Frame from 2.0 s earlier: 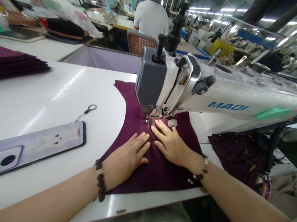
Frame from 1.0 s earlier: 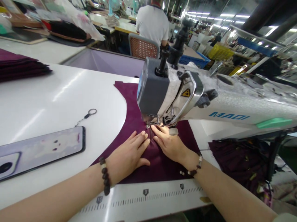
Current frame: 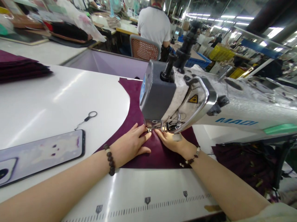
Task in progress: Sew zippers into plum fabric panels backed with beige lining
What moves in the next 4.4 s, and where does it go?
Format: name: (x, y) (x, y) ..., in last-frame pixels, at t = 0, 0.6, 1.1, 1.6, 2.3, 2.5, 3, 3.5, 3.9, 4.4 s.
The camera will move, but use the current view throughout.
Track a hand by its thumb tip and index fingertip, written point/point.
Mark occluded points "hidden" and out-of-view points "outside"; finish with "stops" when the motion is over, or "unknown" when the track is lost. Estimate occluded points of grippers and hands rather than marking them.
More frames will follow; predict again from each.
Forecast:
plum fabric panel: (149, 133) (152, 133) (163, 156) (164, 161) (162, 159) (163, 161) (163, 160) (161, 159) (161, 156) (161, 153)

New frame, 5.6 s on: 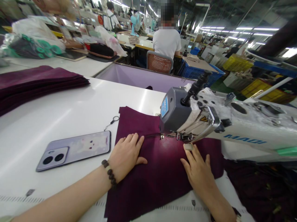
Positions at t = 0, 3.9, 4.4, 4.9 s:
beige lining piece: hidden (187, 185) (193, 187) (178, 172)
right hand: (184, 158)/(184, 146) (172, 210)/(167, 190) (193, 208)/(194, 187) outside/(181, 206)

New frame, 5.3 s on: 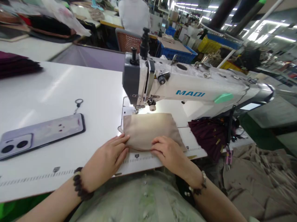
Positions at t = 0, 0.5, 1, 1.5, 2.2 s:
beige lining piece: (149, 131) (149, 132) (153, 136) (155, 143) (151, 141)
left hand: (131, 151)/(129, 150) (128, 152)/(123, 159) (124, 154)/(133, 148) (130, 128)/(135, 123) (132, 123)/(135, 119)
right hand: (152, 150)/(150, 152) (148, 147)/(154, 150) (146, 148)/(146, 144) (142, 133)/(135, 124) (139, 122)/(139, 113)

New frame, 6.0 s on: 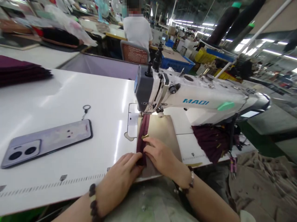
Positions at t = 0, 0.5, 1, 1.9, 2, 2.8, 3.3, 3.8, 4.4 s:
beige lining piece: (159, 143) (156, 144) (164, 158) (164, 158) (164, 158) (163, 150) (163, 148) stops
plum zipper with gold pull: (143, 139) (142, 140) (148, 156) (148, 159) (149, 159) (149, 151) (149, 149) stops
left hand: (140, 167)/(144, 166) (138, 169)/(145, 168) (149, 194)/(157, 199) (144, 170)/(150, 171) (140, 149)/(146, 148) (139, 132)/(145, 126) (141, 132)/(144, 125) (152, 182)/(154, 173) (154, 178)/(157, 176)
right hand: (147, 151)/(143, 153) (145, 129)/(143, 122) (150, 144)/(145, 134) (149, 145)/(145, 135) (149, 145)/(145, 135) (149, 137)/(144, 127) stops

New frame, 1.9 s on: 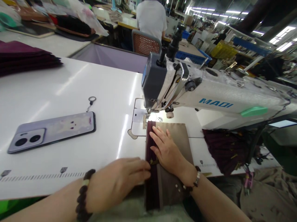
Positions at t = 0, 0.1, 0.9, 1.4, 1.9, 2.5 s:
beige lining piece: (169, 163) (169, 163) (169, 154) (169, 151) stops
plum zipper with gold pull: (152, 162) (152, 162) (153, 152) (153, 149) stops
left hand: (146, 176)/(152, 178) (143, 151)/(150, 150) (144, 130)/(150, 125) (146, 130)/(150, 123) (154, 190)/(157, 179) (157, 187)/(160, 183)
right hand: (154, 146)/(149, 134) (154, 146)/(149, 134) (154, 137)/(149, 125) stops

